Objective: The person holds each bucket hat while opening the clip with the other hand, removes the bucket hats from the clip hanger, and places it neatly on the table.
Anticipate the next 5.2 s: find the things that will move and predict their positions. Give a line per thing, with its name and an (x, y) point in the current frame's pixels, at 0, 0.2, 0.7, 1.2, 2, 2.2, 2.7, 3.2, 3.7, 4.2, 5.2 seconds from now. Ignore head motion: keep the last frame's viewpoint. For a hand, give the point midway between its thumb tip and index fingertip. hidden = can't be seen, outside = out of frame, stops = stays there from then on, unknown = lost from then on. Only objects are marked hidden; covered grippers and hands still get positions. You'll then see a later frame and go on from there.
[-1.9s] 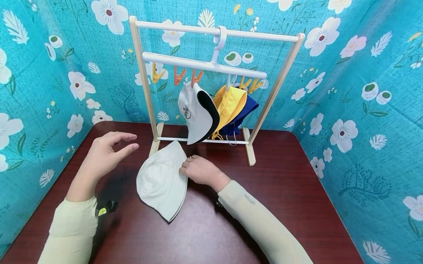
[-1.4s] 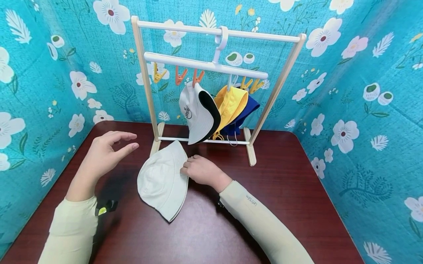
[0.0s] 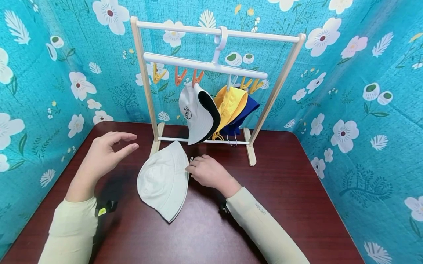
left hand: (139, 142) (139, 142) (139, 142) (140, 142) (143, 142) (145, 141) (159, 131) (171, 116) (182, 104) (193, 87) (198, 74)
right hand: (193, 172) (194, 172) (196, 169) (201, 163) (209, 153) (210, 153) (213, 150) stops

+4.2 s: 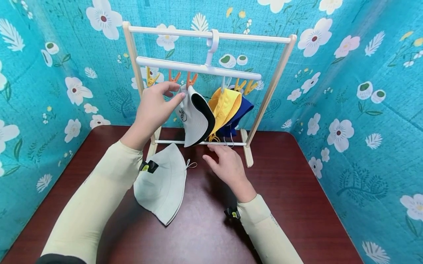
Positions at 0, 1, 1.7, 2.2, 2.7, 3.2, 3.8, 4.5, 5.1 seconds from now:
orange clip: (190, 81) (190, 81) (192, 76) (195, 76) (196, 77) (197, 76) (196, 76) (198, 77) (201, 76)
left hand: (186, 90) (191, 77) (196, 82) (200, 82) (201, 83) (202, 83) stops
right hand: (209, 151) (210, 150) (210, 150) (210, 151) (207, 146) (205, 137) (204, 134) (206, 137) (207, 137)

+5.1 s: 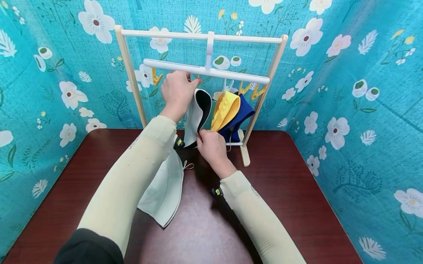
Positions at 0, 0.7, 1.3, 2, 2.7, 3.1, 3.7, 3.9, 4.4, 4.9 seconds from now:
white bucket hat with black lining: (197, 117) (199, 117) (200, 117) (199, 118) (200, 120) (200, 121) (202, 123) stops
orange clip: (195, 78) (194, 78) (195, 79) (190, 78) (189, 79) (190, 78) (190, 78) (190, 79) (189, 79) (187, 80)
left hand: (199, 83) (197, 81) (197, 82) (193, 83) (193, 84) (193, 84) (193, 84) (193, 84) (192, 84) (190, 81)
right hand: (203, 138) (205, 137) (208, 138) (209, 139) (212, 139) (213, 140) (216, 142) stops

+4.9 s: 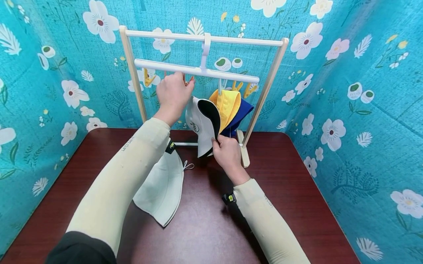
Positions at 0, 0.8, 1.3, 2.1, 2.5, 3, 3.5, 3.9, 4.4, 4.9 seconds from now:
left hand: (192, 82) (189, 82) (187, 86) (184, 98) (181, 107) (174, 120) (167, 137) (166, 148) (164, 152) (165, 157)

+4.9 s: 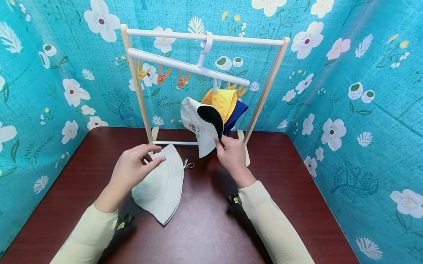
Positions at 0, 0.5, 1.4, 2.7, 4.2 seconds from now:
white bucket hat with black lining: (203, 125) (201, 126) (193, 154) (183, 172) (189, 180)
left hand: (166, 155) (165, 155) (154, 149) (155, 151) (158, 154)
right hand: (223, 145) (222, 145) (216, 143) (205, 157) (216, 175)

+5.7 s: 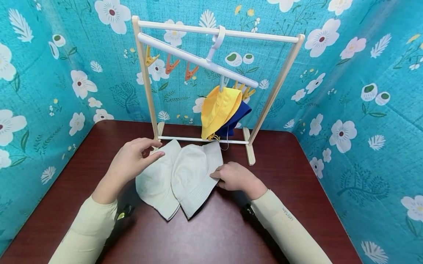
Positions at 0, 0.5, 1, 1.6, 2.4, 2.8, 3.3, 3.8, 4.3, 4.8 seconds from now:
left hand: (165, 151) (165, 151) (166, 151) (168, 151) (186, 138) (196, 130) (210, 113) (218, 102) (223, 93) (224, 86)
right hand: (222, 182) (220, 181) (220, 182) (224, 174) (225, 170) (225, 167) (226, 167) (226, 166) (229, 162) (227, 154)

